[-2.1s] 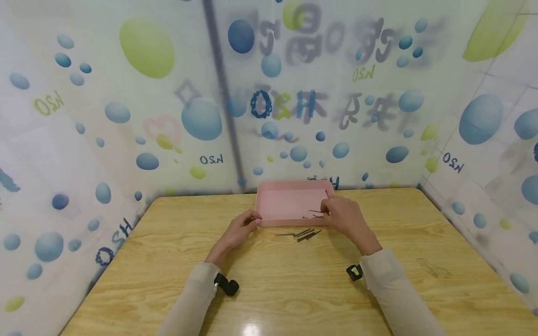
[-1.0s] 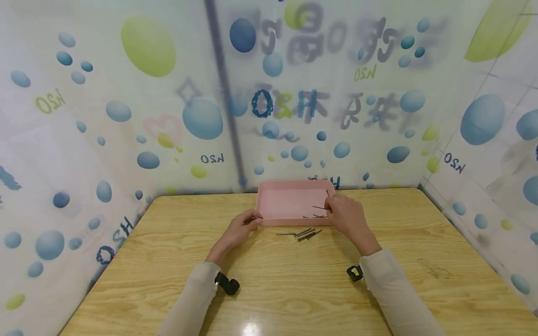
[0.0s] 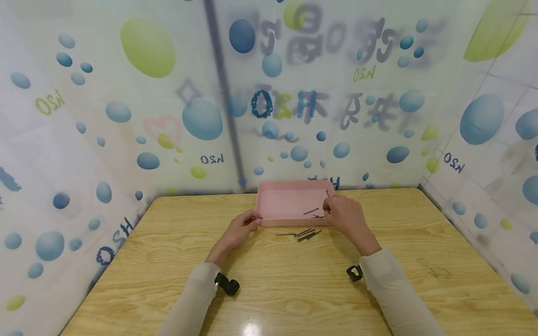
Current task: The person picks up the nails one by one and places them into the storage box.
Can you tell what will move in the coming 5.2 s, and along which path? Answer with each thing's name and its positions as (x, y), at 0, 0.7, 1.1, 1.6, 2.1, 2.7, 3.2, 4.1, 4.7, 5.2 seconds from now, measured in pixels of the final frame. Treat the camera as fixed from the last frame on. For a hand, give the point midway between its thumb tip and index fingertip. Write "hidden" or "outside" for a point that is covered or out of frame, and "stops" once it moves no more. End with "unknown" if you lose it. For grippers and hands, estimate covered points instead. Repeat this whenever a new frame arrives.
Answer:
right hand: (321, 211) (310, 233) (312, 234) (316, 236) (317, 236) (319, 237) (319, 237) (318, 233) (320, 227) (317, 223)

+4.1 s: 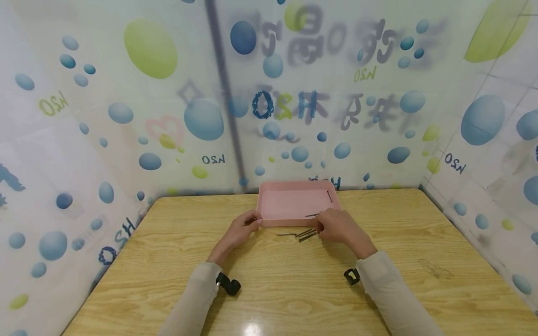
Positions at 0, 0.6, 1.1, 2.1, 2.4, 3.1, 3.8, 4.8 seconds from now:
right hand: (319, 233) (321, 227) (318, 223) (318, 215) (319, 214) (320, 211) (318, 213) (309, 224)

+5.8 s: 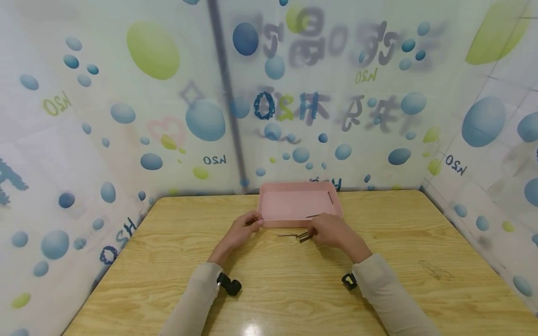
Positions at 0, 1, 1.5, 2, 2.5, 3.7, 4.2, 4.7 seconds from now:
right hand: (308, 238) (310, 240) (312, 240) (314, 242) (314, 243) (315, 233) (316, 229) (313, 222)

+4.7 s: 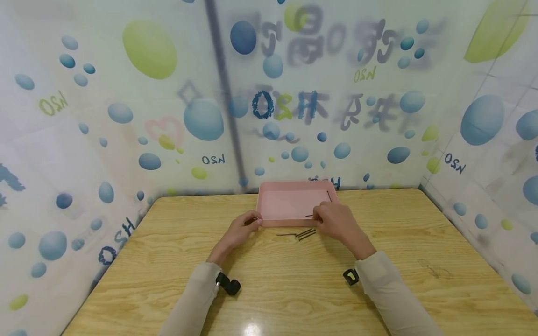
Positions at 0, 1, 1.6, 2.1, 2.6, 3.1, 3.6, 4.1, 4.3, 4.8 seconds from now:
right hand: (312, 221) (316, 212) (308, 223) (308, 235) (309, 237) (311, 239) (312, 240) (314, 241) (315, 240) (313, 236)

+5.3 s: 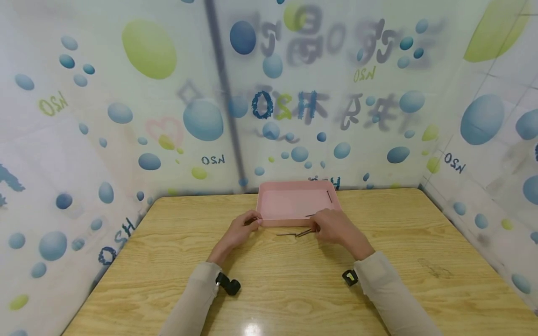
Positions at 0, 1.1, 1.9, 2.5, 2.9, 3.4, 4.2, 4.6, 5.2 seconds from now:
right hand: (314, 232) (313, 223) (313, 216) (317, 213) (318, 213) (318, 213) (310, 221) (309, 233) (308, 235)

